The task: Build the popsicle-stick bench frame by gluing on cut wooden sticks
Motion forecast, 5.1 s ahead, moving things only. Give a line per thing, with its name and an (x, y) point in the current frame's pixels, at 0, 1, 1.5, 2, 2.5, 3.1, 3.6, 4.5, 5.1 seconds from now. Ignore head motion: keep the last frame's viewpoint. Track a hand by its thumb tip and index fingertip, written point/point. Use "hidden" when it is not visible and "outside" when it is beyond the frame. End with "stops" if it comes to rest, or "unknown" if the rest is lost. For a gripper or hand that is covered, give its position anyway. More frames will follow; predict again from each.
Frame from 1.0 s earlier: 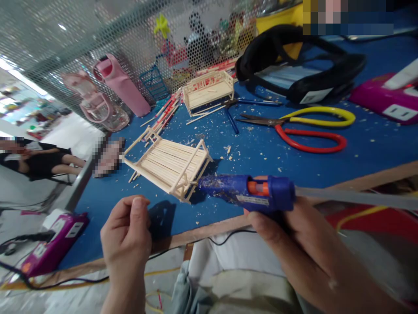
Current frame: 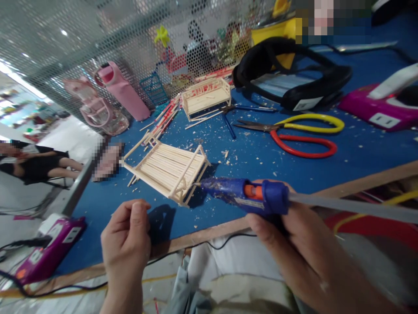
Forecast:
wooden stick bench frame: (167, 169) (167, 169) (167, 169) (167, 169) (156, 162) (135, 171) (134, 173) (136, 175) (159, 159)
blue hot glue gun: (248, 194) (205, 104) (199, 103) stops
short cut wooden stick: hidden hidden hidden hidden (223, 166) (92, 171) (99, 173) (107, 177) hidden
right hand: (253, 219)/(243, 191) (207, 90)/(199, 79) unknown

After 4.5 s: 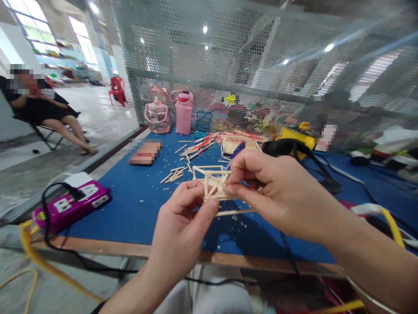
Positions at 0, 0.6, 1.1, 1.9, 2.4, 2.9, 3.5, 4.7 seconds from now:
wooden stick bench frame: (216, 188) (229, 184) (230, 181) (228, 165) (224, 165) (223, 166) (230, 164) (234, 161)
left hand: (217, 197)/(220, 194) (208, 195)/(210, 184) (190, 180)/(189, 168) (231, 187)/(214, 149) (229, 182)/(211, 151) (228, 184)/(212, 154) (228, 181)/(215, 151) (232, 178)/(230, 179)
right hand: (234, 186)/(235, 187) (252, 208)/(240, 202) (240, 172)/(237, 180) (240, 158)/(237, 164) (235, 161)/(231, 167) (234, 162)/(229, 167) (244, 156)/(239, 164) (255, 152)/(252, 154)

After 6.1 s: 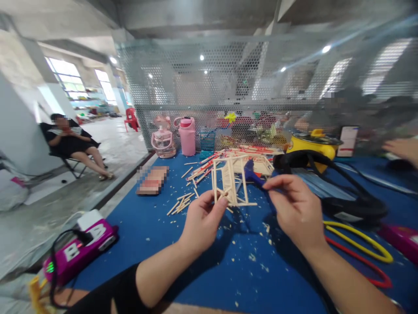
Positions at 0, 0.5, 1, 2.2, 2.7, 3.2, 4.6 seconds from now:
wooden stick bench frame: (229, 181) (230, 186) (227, 191) (231, 189) (232, 190) (231, 199) (235, 188)
left hand: (229, 197)/(231, 197) (229, 198)/(229, 194) (225, 201)/(212, 181) (221, 195)/(210, 177) (236, 209)/(219, 183) (237, 212)/(221, 185) (225, 197)/(224, 187)
right hand: (267, 188)/(264, 183) (243, 193)/(243, 198) (240, 201)/(239, 207) (245, 198)/(244, 204) (253, 195)/(247, 196) (244, 218)/(248, 202) (248, 207)/(259, 194)

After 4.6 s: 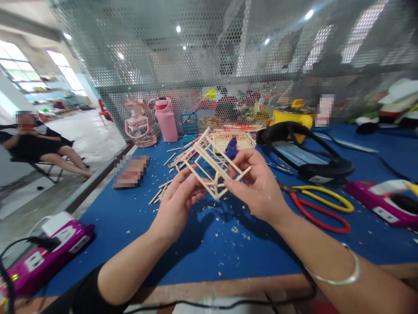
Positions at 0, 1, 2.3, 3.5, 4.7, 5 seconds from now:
wooden stick bench frame: (211, 164) (204, 173) (204, 172) (211, 161) (212, 166) (212, 166)
left hand: (200, 175)/(201, 166) (213, 185)/(210, 190) (208, 185)/(195, 162) (203, 180)/(205, 178) (192, 172)/(197, 169) (200, 178)/(198, 170)
right hand: (225, 182)/(236, 167) (220, 193)/(225, 191) (218, 192)/(223, 191) (217, 186)/(223, 182) (207, 199)/(212, 194) (208, 199)/(213, 196)

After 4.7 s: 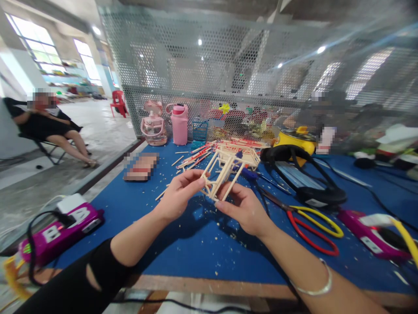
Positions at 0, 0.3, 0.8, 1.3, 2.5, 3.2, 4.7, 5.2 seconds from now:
wooden stick bench frame: (223, 174) (224, 175) (223, 177) (218, 182) (220, 179) (218, 179) (217, 178) (216, 176)
left hand: (206, 177)/(209, 175) (213, 184)/(210, 176) (209, 180)/(209, 168) (216, 190)/(207, 169) (213, 190)/(203, 168) (206, 183)/(202, 167) (205, 176)/(206, 169) (194, 166)/(204, 172)
right hand: (216, 203)/(220, 200) (216, 204)/(220, 201) (218, 205)/(223, 202) (220, 207)/(226, 206) (218, 201)/(230, 203) (219, 202)/(231, 205) (208, 208)/(218, 206) (208, 205)/(218, 203)

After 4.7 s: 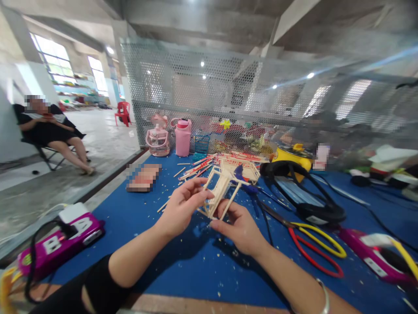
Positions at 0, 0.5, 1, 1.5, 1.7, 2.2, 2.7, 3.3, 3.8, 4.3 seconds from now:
wooden stick bench frame: (220, 192) (219, 190) (224, 190) (219, 193) (222, 191) (221, 192) (219, 193) (216, 197) (216, 202) (220, 203)
left hand: (210, 190)/(210, 183) (199, 180)/(208, 185) (209, 191)/(208, 178) (202, 184)/(204, 174) (203, 181)/(210, 179) (209, 173)/(220, 183) (214, 199)/(213, 192) (201, 183)/(202, 198) (196, 181)/(203, 201) (215, 202)/(215, 189)
right hand: (211, 223)/(221, 221) (211, 220)/(221, 217) (212, 219)/(222, 216) (208, 225)/(219, 221) (209, 224)/(221, 220) (208, 224)/(219, 222) (209, 224)/(215, 217) (249, 191)/(257, 176) (241, 199)/(243, 179) (221, 217)/(231, 189)

